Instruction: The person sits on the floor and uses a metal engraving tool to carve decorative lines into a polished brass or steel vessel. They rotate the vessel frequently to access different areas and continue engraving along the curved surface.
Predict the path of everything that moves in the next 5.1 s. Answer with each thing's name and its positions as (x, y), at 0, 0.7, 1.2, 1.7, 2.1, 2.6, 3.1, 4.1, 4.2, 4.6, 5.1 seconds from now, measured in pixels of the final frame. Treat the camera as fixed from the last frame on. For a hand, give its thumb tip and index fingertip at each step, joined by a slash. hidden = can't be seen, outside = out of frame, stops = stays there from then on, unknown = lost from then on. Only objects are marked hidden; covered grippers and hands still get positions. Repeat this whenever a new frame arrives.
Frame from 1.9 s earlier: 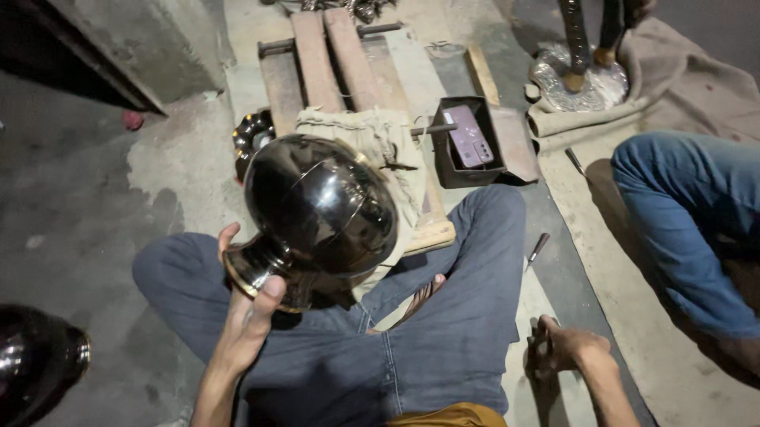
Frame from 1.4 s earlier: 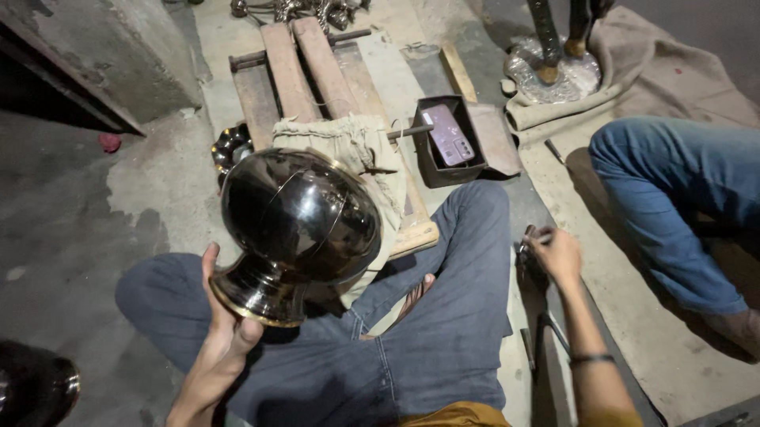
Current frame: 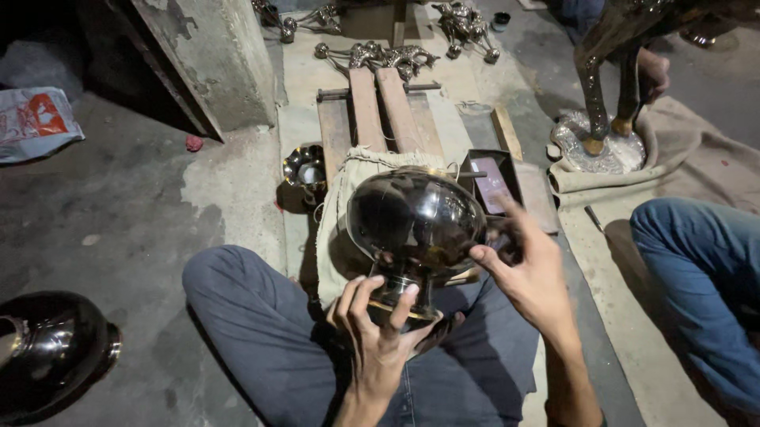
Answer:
polished dark metal vessel: (414, 235) (417, 228) (416, 232) (417, 239) (416, 242) (428, 247) (432, 248) (422, 255) stops
metal engraving tool: (503, 237) (483, 241) (495, 232) (488, 243) (495, 241) (551, 216) (545, 195) (491, 209) (491, 209) (490, 208) (496, 205)
left hand: (441, 323)/(407, 286) (425, 257)/(371, 176) (406, 284)/(345, 179) (440, 285)/(366, 184) (415, 298)/(342, 186) (442, 298)/(405, 202) (435, 299)/(408, 203) (432, 302)/(389, 202) stops
right hand: (473, 248)/(497, 199) (475, 229)/(468, 239) (486, 231)/(479, 212) (477, 231)/(470, 245) (486, 228)/(470, 222) (531, 220)/(541, 187) (551, 200)/(527, 200) (455, 219)/(463, 197) (456, 221)/(461, 199) (453, 214)/(456, 199) (455, 215)/(456, 200)

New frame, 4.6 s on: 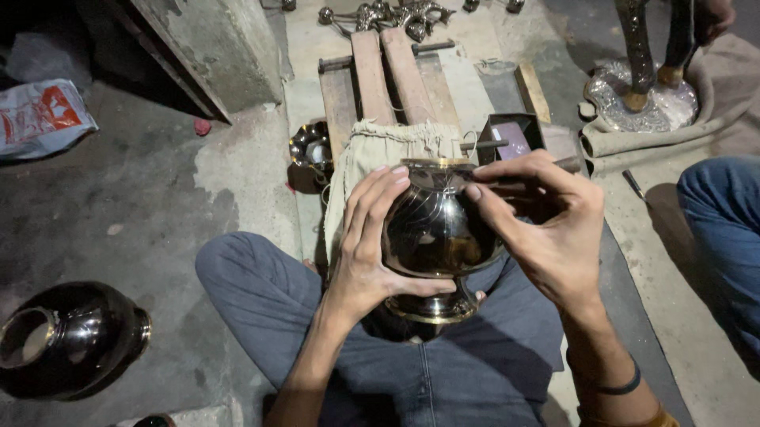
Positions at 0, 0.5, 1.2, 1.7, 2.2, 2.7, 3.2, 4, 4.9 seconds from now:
polished dark metal vessel: (439, 234) (439, 233) (439, 233) (440, 233) (437, 232) (436, 229) (432, 225) stops
metal engraving tool: (518, 180) (524, 177) (523, 176) (515, 168) (513, 166) (513, 167) (506, 160) (503, 157) (492, 148)
left hand: (455, 285)/(403, 178) (456, 286)/(404, 179) (451, 286)/(403, 181) (448, 290)/(404, 180) (445, 289)/(397, 178) (443, 288)/(400, 177) (436, 282)/(397, 169) (430, 280)/(395, 165) (423, 279)/(392, 163)
right hand: (474, 189)/(478, 172) (476, 190)/(478, 173) (475, 190)/(477, 175) (473, 201)/(473, 185) (479, 209)/(476, 189) (478, 199)/(474, 183) (469, 194)/(469, 179) (474, 193)/(471, 176) (476, 195)/(471, 189)

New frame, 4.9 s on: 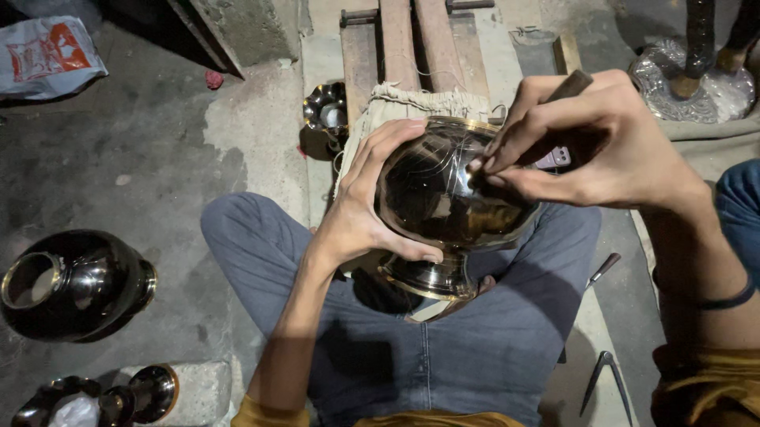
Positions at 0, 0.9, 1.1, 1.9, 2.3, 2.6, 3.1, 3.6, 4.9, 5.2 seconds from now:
metal engraving tool: (534, 122) (528, 115) (530, 115) (587, 166) (564, 197) (565, 199) (572, 185) (593, 183) (554, 158) (551, 156)
left hand: (437, 259)/(418, 131) (436, 257)/(417, 128) (435, 258)/(416, 129) (428, 258)/(402, 126) (427, 260)/(400, 125) (430, 257)/(401, 126) (431, 245)/(419, 116) (440, 261)/(431, 137) (442, 267)/(431, 149) (442, 268)/(431, 150)
right hand: (508, 173)/(504, 166) (498, 172)/(495, 158) (507, 178)/(503, 165) (543, 178)/(549, 168) (506, 201)/(522, 184) (504, 198)/(519, 186) (521, 187)/(536, 176) (570, 201)/(563, 195) (506, 181)/(513, 149) (499, 178)/(506, 154)

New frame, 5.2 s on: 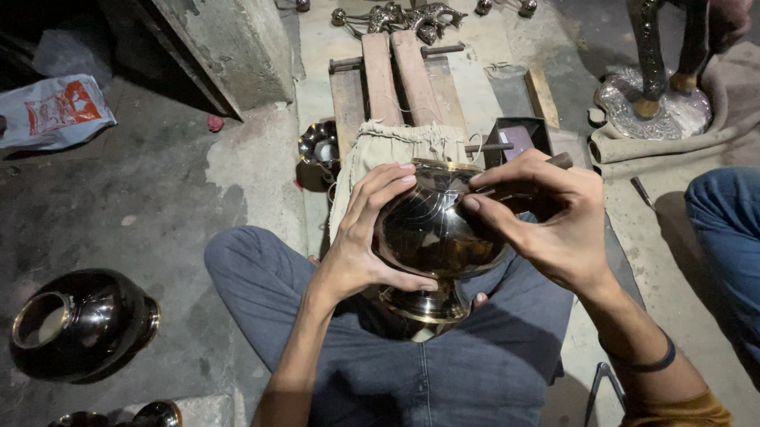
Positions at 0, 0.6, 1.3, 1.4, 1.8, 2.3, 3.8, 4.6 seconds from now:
metal engraving tool: (515, 180) (513, 180) (507, 178) (505, 176) (503, 176) (499, 177) (532, 212) (517, 207)
right hand: (473, 201)/(477, 180) (476, 211)/(476, 196) (472, 216)/(471, 198) (471, 212)/(470, 191) (471, 220)/(470, 206) (476, 221)/(473, 209) (497, 219)/(509, 210) (468, 211)/(481, 203)

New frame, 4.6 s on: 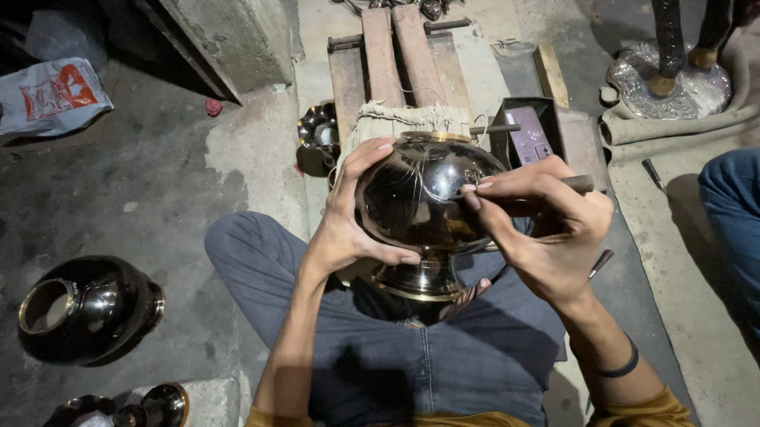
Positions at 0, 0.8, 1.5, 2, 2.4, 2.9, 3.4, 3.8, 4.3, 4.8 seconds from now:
metal engraving tool: (525, 190) (521, 185) (501, 176) (524, 171) (509, 140) (494, 126) (484, 126) (539, 164) (524, 190) (524, 190)
left hand: (416, 265)/(387, 148) (415, 262)/(386, 142) (408, 255)/(406, 142) (419, 261)/(381, 133) (418, 255)/(398, 131) (415, 256)/(402, 133) (414, 257)/(401, 135) stops
right hand: (473, 194)/(486, 185) (472, 200)/(480, 186) (460, 197)/(463, 181) (477, 194)/(485, 172) (475, 177)/(473, 160) (472, 178)/(465, 167) (480, 179)/(469, 172) (504, 177)/(507, 163) (473, 198)/(483, 184) (477, 212)/(477, 195)

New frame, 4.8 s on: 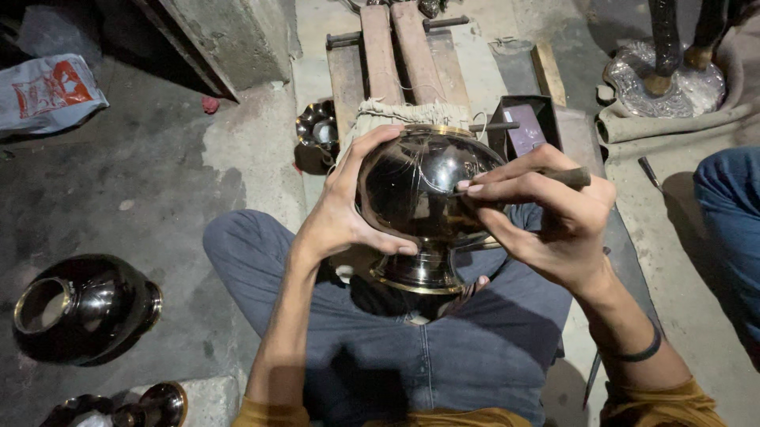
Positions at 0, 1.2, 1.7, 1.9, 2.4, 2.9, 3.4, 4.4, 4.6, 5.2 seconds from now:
polished dark metal vessel: (430, 200) (425, 196) (420, 189) (420, 182) (419, 182) (420, 184) stops
metal engraving tool: (525, 185) (525, 198) (505, 157) (493, 138) (478, 128) (481, 133) (490, 138) (502, 151) (511, 154) (514, 157)
left hand: (411, 253)/(397, 132) (404, 252)/(386, 130) (415, 240)/(402, 131) (422, 236)/(401, 123) stops
right hand: (478, 208)/(478, 190) (482, 218)/(484, 201) (460, 178)/(464, 155) (448, 163)/(450, 135) (434, 156)/(437, 135) (448, 164)/(443, 148) (456, 172)/(457, 157) (470, 186)/(467, 164) (472, 189)/(475, 171) (473, 190)/(478, 178)

